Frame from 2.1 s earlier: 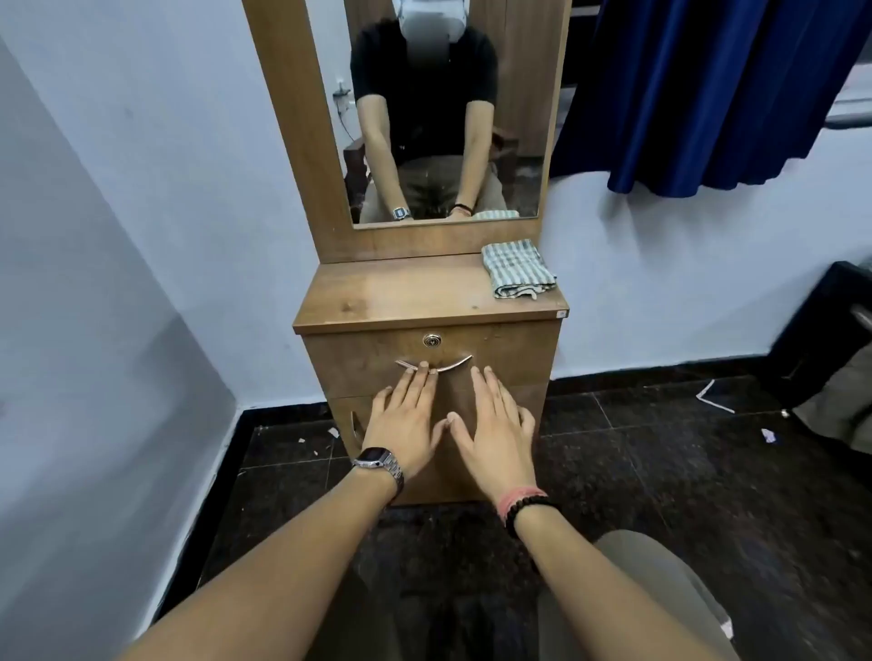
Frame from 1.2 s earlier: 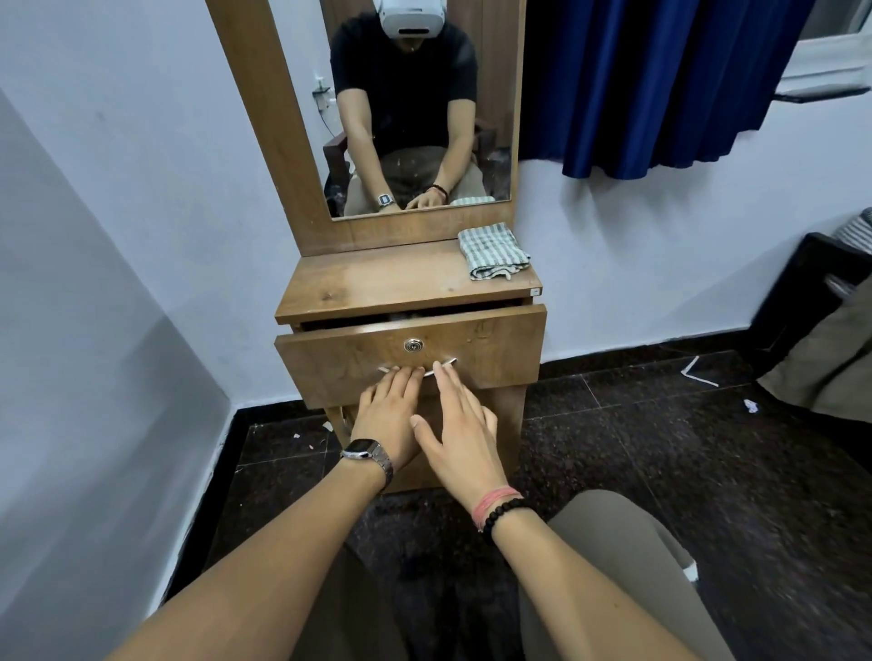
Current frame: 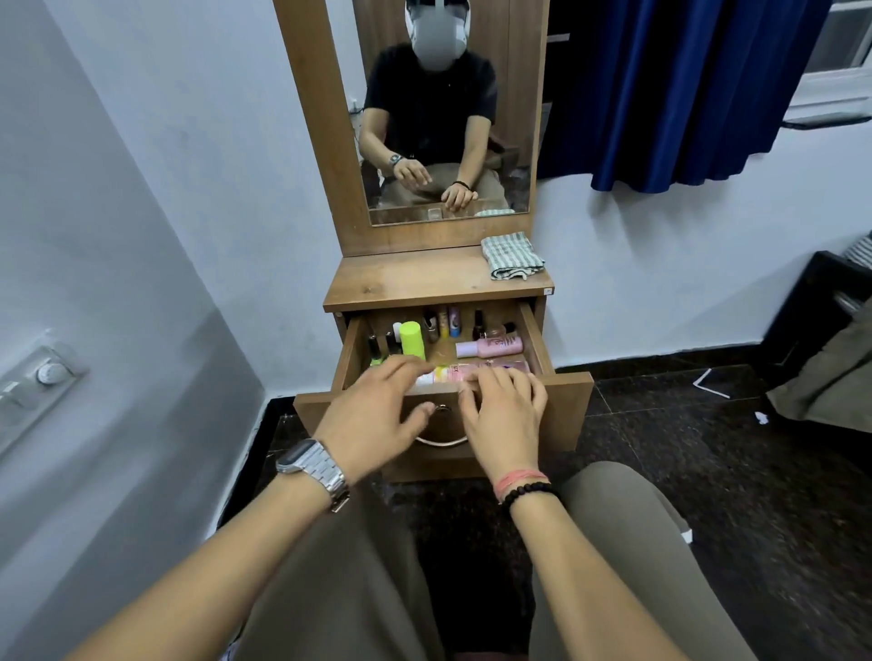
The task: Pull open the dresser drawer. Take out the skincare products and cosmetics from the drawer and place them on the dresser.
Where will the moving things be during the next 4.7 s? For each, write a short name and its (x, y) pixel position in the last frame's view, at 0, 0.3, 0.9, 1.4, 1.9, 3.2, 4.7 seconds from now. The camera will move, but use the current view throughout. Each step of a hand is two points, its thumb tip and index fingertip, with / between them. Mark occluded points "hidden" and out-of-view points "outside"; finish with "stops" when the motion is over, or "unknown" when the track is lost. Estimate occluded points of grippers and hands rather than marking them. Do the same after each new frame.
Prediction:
wooden drawer with metal handle: (444, 393) (443, 395) (445, 407) stops
pink Vaseline lotion tube: (463, 373) (463, 373) (463, 373) (463, 373) (463, 373) (463, 373) (570, 338)
left hand: (433, 399)/(435, 360) (382, 411)/(386, 377) (382, 425)/(391, 418) (384, 426)/(386, 424) (395, 409)/(386, 425) (400, 408)/(381, 426) (507, 387)/(506, 336)
right hand: (466, 385)/(469, 382) (470, 395)/(472, 401) (466, 396)/(465, 410) (463, 397)/(465, 415) (456, 402)/(452, 413) (449, 401)/(460, 407) (523, 342)/(535, 327)

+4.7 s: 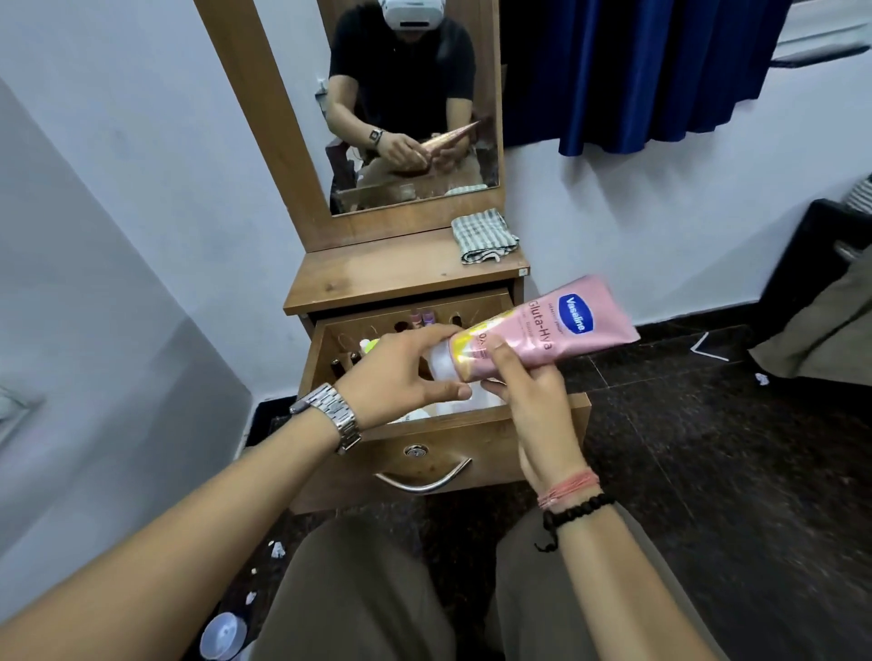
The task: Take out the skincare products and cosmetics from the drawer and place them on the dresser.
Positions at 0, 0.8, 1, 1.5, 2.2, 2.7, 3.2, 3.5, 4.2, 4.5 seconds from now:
pink Vaseline lotion tube: (534, 331) (587, 338) (588, 339) (587, 340) (579, 336) (567, 332) (556, 327) (555, 325) (546, 329) (530, 343)
flat clear plastic box: (461, 401) (477, 393) (473, 391) (466, 380) (321, 278) (326, 279) (332, 270) stops
left hand: (471, 388)/(469, 330) (459, 383)/(439, 387) (451, 382)/(434, 383) (445, 365)/(439, 363) (300, 287)/(293, 283) (335, 300)/(297, 278) (333, 288)/(303, 266) (337, 277)/(308, 261) (365, 259)/(361, 227) (469, 388)/(481, 317)
right hand: (485, 338)/(499, 318) (553, 327)/(560, 320) (554, 327)/(560, 320) (550, 327)/(555, 322) (540, 329)/(555, 312) (529, 331)/(541, 321) (517, 324)/(534, 317) (513, 326)/(535, 315) (495, 331)/(510, 324) (471, 347)/(487, 325)

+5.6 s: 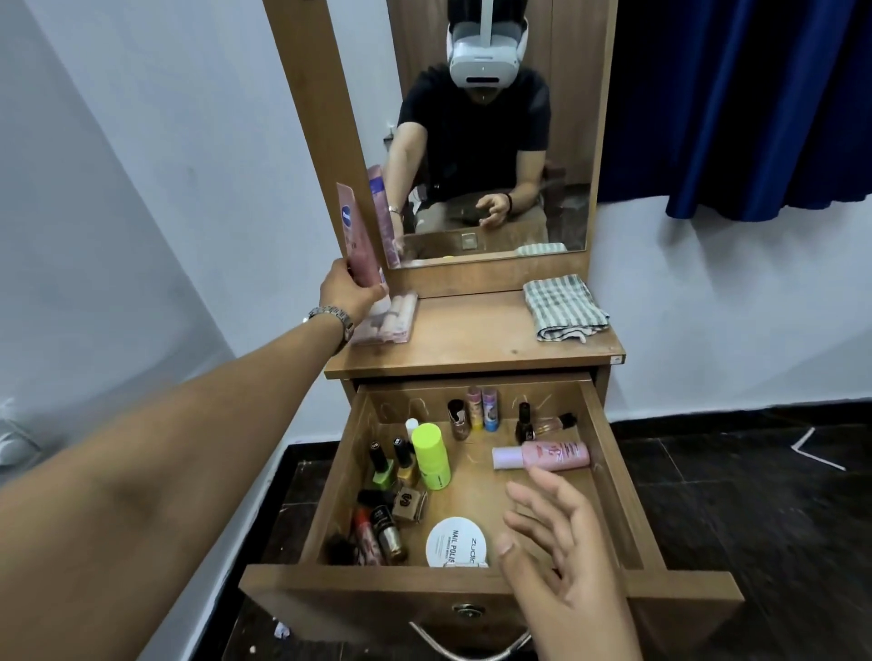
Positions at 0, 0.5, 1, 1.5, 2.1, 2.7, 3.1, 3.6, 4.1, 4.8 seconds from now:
lime green cylindrical bottle: (432, 457) (432, 457) (432, 457) (426, 462) (370, 347) (333, 332) stops
round white jar: (456, 545) (456, 545) (456, 545) (456, 545) (456, 545) (456, 545) (456, 545) (451, 536) (466, 526) (454, 325)
left hand: (387, 287)/(360, 265) (435, 414)/(437, 366) (399, 570)/(405, 566) (400, 569)/(396, 568) (387, 562)/(390, 564) (389, 569)/(393, 563) (379, 567)/(386, 565) (384, 563)/(391, 563) (391, 567)/(390, 566) (397, 566)/(394, 569)
right hand: (488, 554)/(517, 481) (498, 548)/(513, 486) (473, 524)/(470, 467) (424, 464)/(413, 424) (362, 346)/(368, 311) (326, 325)/(331, 296) (378, 334)/(370, 332) (454, 548)/(447, 513) (468, 522)/(471, 493) (465, 331)/(473, 314)

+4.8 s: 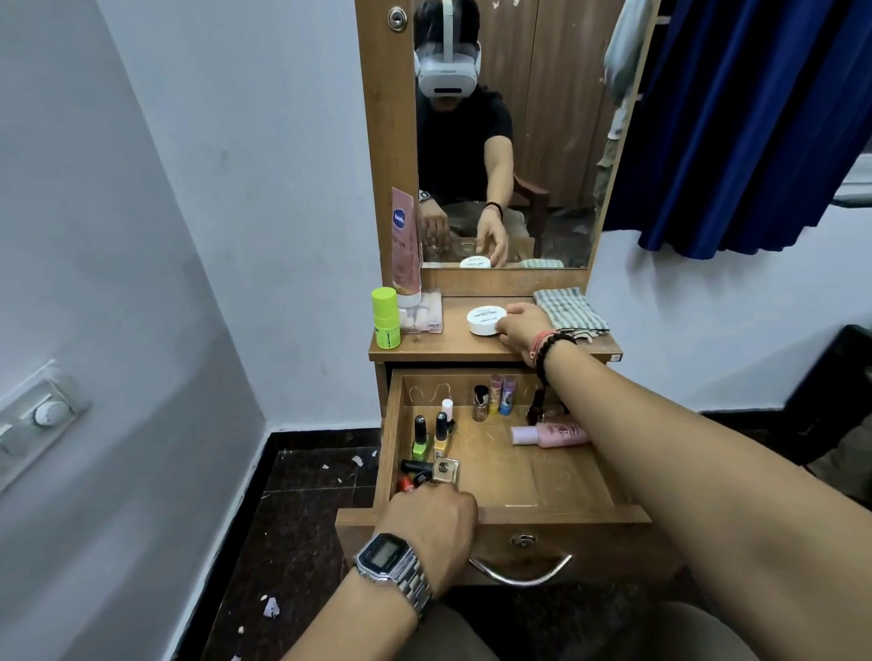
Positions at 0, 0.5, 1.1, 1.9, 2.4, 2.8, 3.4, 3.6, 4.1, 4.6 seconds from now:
round white jar: (486, 320) (482, 317) (467, 302) (459, 301) stops
small pink bottle with lilac cap: (550, 435) (550, 435) (550, 435) (550, 435) (543, 435) (540, 443) (456, 329) (450, 330) (455, 332) (442, 333)
right hand: (495, 326)/(499, 312) (502, 319)/(498, 336) (473, 323)/(474, 309) (487, 335)/(484, 349) (526, 432)/(524, 426) (520, 445)/(513, 427) (485, 327)/(491, 322) (480, 325)/(480, 323) (484, 325)/(487, 329) (471, 340)/(478, 336)

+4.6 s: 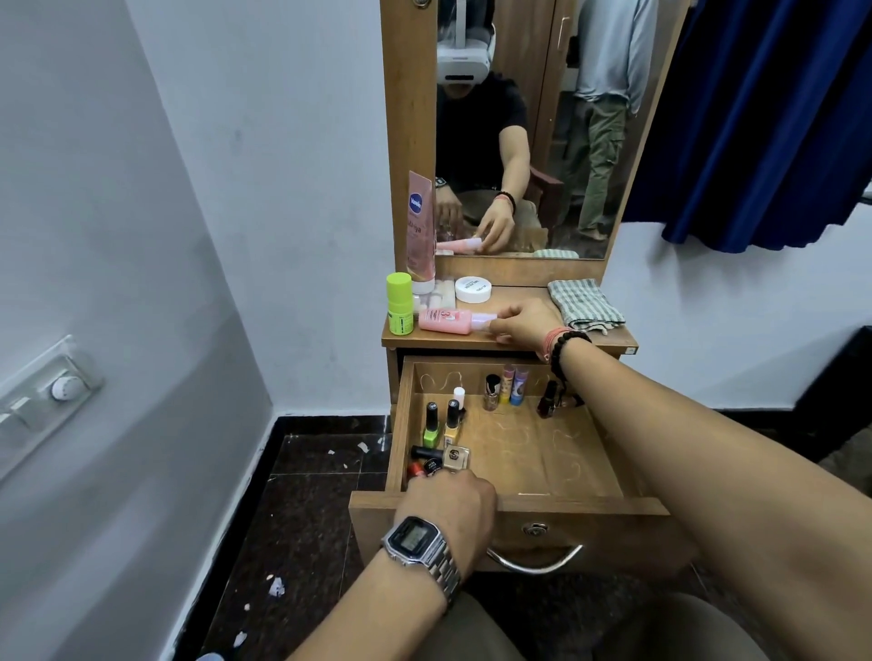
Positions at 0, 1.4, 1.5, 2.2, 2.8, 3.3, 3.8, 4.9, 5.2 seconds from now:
yellow nail polish with black cap: (452, 425) (463, 428) (473, 419) (482, 278) (474, 284) stops
green nail polish with black cap: (431, 429) (431, 429) (431, 429) (431, 429) (431, 429) (432, 430) (473, 279) (470, 298) (470, 298)
right hand: (485, 328)/(492, 324) (471, 409)/(461, 407) (476, 400)/(468, 399) (489, 256)/(485, 264) (467, 252)/(462, 237) (448, 411)/(426, 417) (490, 257)/(478, 254) (457, 263)/(457, 268) (510, 375)/(511, 380)

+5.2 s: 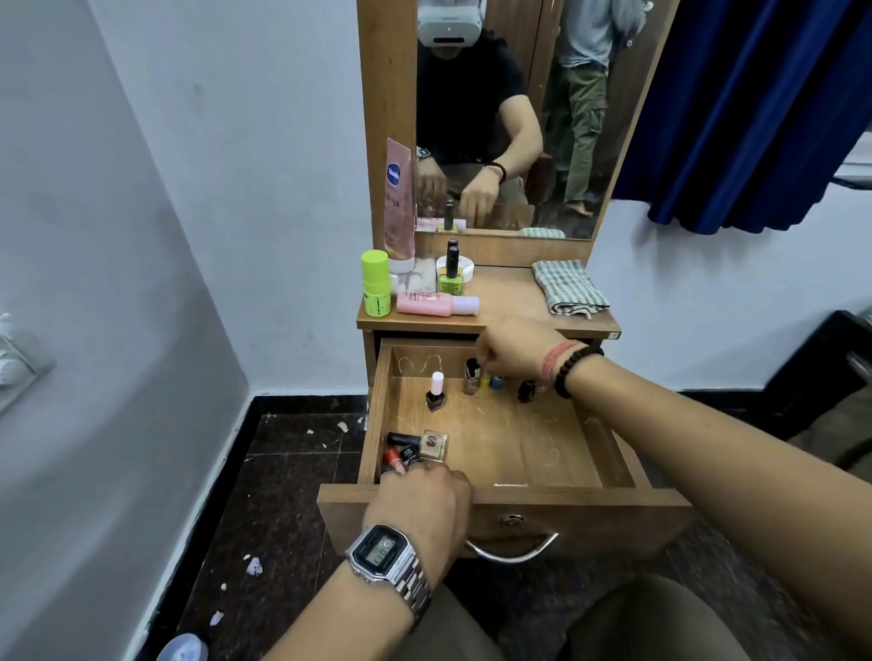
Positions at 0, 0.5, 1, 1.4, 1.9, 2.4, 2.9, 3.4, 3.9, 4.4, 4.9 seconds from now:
pair of lip balm tubes with yellow and blue caps: (492, 380) (494, 374) (495, 373) (507, 347) (504, 247) (488, 256) stops
dark brown nail polish bottle: (526, 391) (526, 391) (526, 391) (526, 391) (526, 391) (526, 391) (526, 391) (526, 391) (535, 383) (514, 385) (501, 353)
left hand: (450, 476)/(449, 476) (450, 476)/(451, 477) (452, 479)/(451, 480) (454, 481)/(451, 478) (463, 488)/(455, 483) (455, 484)/(447, 472) stops
right hand: (490, 360)/(491, 365) (506, 356)/(490, 349) (503, 360)/(494, 355) (515, 330)/(512, 324) (510, 230)/(506, 223) (492, 238)/(486, 232) (497, 240)/(486, 231) (484, 237)/(495, 241) (555, 364)/(546, 362) (535, 389)/(525, 377) (508, 339)/(508, 335)

